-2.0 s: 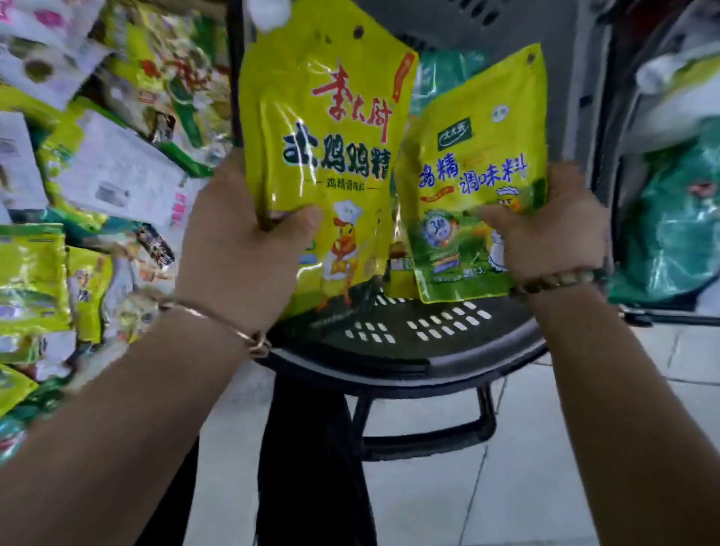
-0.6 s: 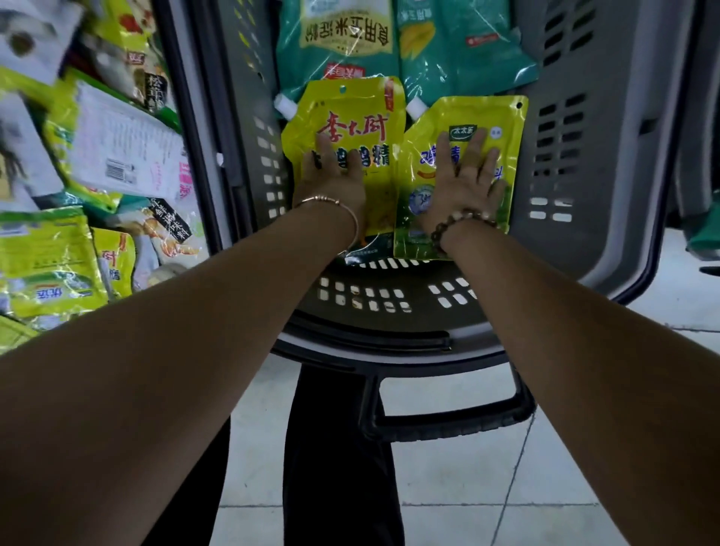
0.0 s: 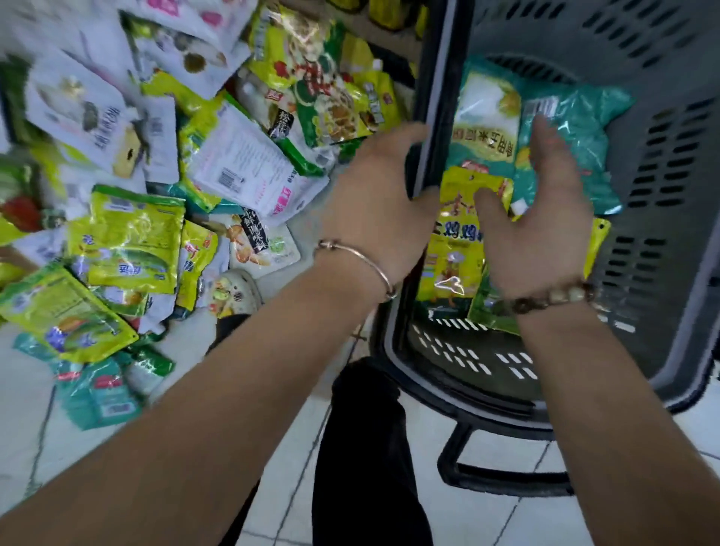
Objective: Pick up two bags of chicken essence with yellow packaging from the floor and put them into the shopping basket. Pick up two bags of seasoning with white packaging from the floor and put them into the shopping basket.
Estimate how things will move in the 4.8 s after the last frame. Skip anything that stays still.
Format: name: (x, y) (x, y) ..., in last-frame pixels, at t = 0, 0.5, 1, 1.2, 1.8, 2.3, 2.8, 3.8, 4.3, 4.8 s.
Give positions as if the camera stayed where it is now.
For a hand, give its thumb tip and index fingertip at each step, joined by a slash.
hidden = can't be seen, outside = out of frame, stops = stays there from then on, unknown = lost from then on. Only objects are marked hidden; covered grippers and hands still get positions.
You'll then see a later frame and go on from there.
white starch bag with pink lettering: (242, 163) (242, 163) (237, 166) (248, 167) (250, 171) (233, 176) (126, 214) (97, 196) (133, 110) (415, 36)
white mushroom seasoning pouch with gold top: (84, 113) (84, 113) (84, 113) (84, 113) (84, 113) (84, 113) (80, 116) (182, 110) (290, 25) (688, 55)
left hand: (430, 181)/(427, 118) (150, 170)/(133, 134) (168, 203)/(159, 185) (188, 209)/(180, 191) (196, 216)/(190, 204) (189, 198)/(181, 198) (103, 213)/(92, 208) (84, 207)/(79, 203) (123, 132)/(108, 118) (446, 37)/(401, 63)
right hand: (483, 186)/(540, 115) (212, 130)/(222, 90) (249, 158)/(260, 147) (255, 163)/(265, 137) (244, 154)/(260, 143) (229, 162)/(219, 150) (94, 132)/(108, 113) (186, 102)/(180, 73) (303, 16)/outside outside

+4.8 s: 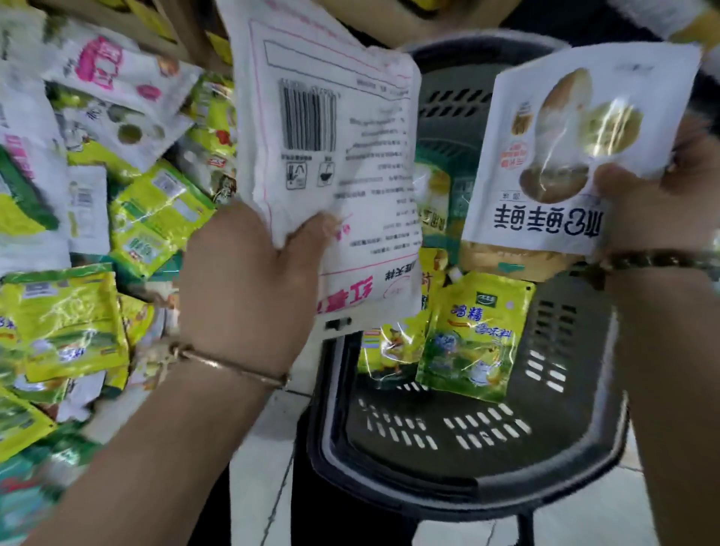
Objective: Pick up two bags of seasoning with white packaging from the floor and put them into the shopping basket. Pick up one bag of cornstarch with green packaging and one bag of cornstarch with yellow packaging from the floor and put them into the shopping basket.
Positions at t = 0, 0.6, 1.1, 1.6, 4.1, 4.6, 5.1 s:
white starch bag with pink lettering: (332, 169) (445, 191) (438, 199) (429, 191) hidden hidden hidden
white mushroom seasoning pouch with gold top: (574, 163) (510, 205) (506, 205) (502, 203) hidden hidden hidden
green and white cornstarch bag: hidden hidden hidden hidden (245, 242) (207, 228) (175, 222)
yellow spouted pouch with cartoon rooster and soup bowl: (290, 174) (290, 174) (290, 174) (290, 174) (290, 174) (299, 189) (308, 204)
left hand: (347, 205)/(318, 198) (429, 204)/(408, 196) (443, 232)/(435, 186) (435, 222)/(430, 175) (235, 248)/(237, 241) (197, 230)/(191, 222) (167, 226)/(159, 216)
right hand: outside (537, 208)/(552, 181) (467, 232)/(484, 199) (448, 229)/(480, 194) (268, 231)/(278, 235) unknown

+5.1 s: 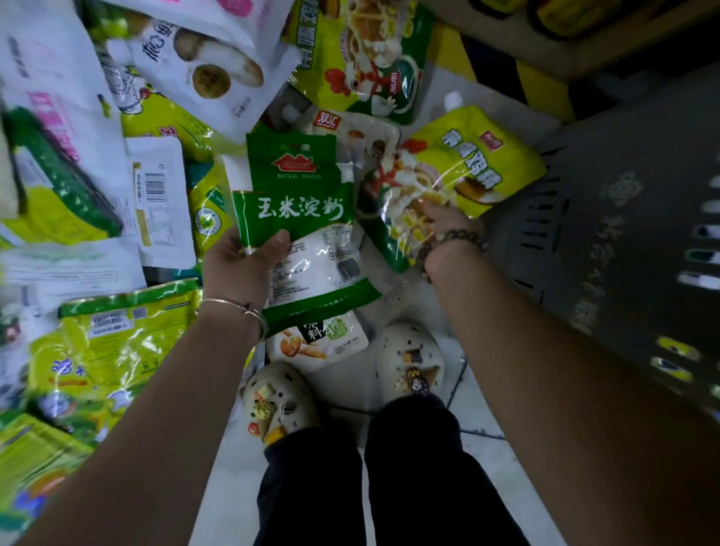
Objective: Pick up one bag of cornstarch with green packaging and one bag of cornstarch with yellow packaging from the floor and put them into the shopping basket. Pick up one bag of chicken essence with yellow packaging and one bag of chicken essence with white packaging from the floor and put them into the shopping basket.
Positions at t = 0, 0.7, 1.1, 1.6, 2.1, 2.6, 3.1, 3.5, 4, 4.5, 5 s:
green and white cornstarch bag: (299, 227) (121, 387) hidden hidden outside outside outside outside outside hidden hidden
yellow spouted pouch with cartoon rooster and soup bowl: (450, 180) (553, 252) outside outside outside outside outside outside outside outside hidden
yellow chicken essence bag with green edges and barcode: (214, 208) (214, 208) (214, 208) (214, 208) (214, 208) (214, 208) (214, 208) (214, 208) (214, 208) (214, 208) (258, 199)
left hand: (286, 233)/(279, 220) (78, 359)/(54, 353) unknown
right hand: (414, 197)/(423, 203) (520, 298)/(573, 290) unknown

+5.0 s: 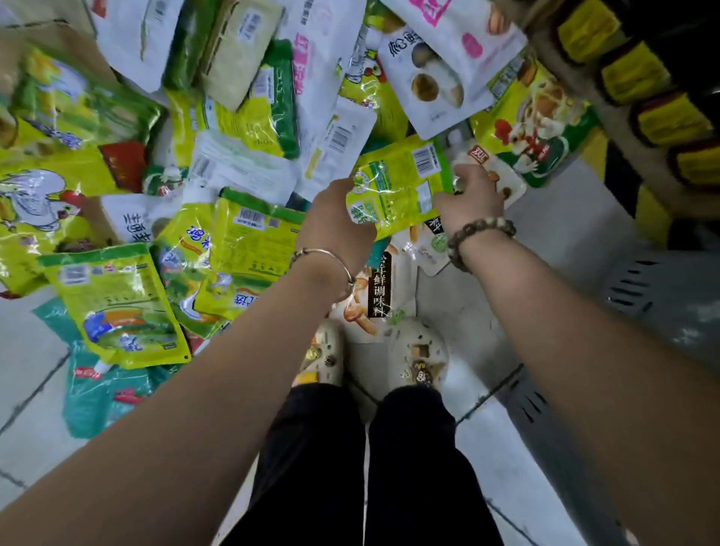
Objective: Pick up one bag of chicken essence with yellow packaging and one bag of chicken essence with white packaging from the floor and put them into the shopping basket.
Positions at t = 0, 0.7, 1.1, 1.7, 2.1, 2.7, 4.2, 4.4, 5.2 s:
yellow chicken essence bag with green edges and barcode: (399, 186) (398, 193) (386, 194) (269, 224) (260, 215) (246, 198) outside outside outside
white spouted pouch with red label and gold stripe: (335, 146) (335, 146) (335, 146) (335, 146) (336, 151) (360, 149) hidden outside outside
left hand: (369, 214)/(350, 169) (334, 209)/(325, 183) (364, 231)/(334, 169) (248, 221)/(246, 219) (238, 211)/(234, 210) (224, 200)/(228, 205) outside outside outside
right hand: (439, 187)/(456, 161) (416, 187)/(423, 172) (370, 190)/(405, 181) (346, 156)/(364, 180) (326, 123)/(332, 157) (373, 141)/(383, 120) unknown

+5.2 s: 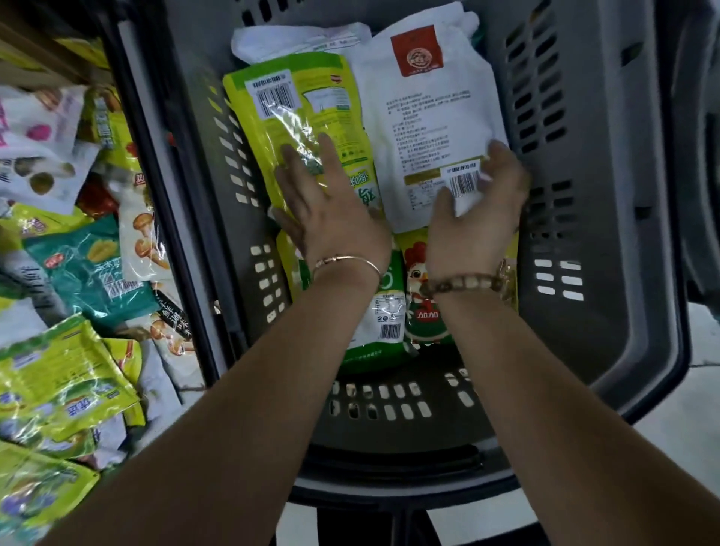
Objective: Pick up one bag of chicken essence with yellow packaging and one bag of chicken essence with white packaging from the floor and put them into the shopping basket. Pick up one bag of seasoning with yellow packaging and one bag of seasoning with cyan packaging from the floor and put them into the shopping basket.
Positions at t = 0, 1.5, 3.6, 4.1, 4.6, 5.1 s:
yellow seasoning pouch with blue and orange arc: (39, 484) (39, 484) (36, 483) (55, 521) outside outside
cyan bag with pink label: outside outside outside outside (79, 545) outside
left hand: (362, 207)/(311, 136) outside (70, 541)/(58, 536) outside outside outside
right hand: (448, 185)/(499, 133) outside (29, 478)/(37, 487) (35, 516)/(32, 525) (108, 545)/outside (45, 544)/(41, 535)

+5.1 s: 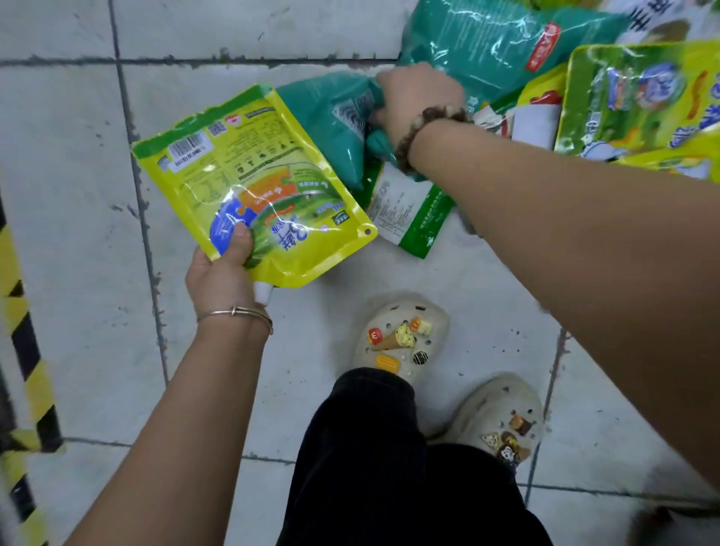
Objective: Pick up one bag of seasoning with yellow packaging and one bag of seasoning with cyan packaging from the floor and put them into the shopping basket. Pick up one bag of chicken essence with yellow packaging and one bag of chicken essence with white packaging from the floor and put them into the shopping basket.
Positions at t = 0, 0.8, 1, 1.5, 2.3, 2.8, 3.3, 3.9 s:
yellow seasoning pouch with blue and orange arc: (257, 189) hidden hidden hidden outside outside outside hidden
cyan bag with pink label: (343, 122) outside hidden hidden outside outside outside hidden
left hand: (248, 226)/(237, 215) outside unknown
right hand: (378, 98)/(382, 81) outside unknown

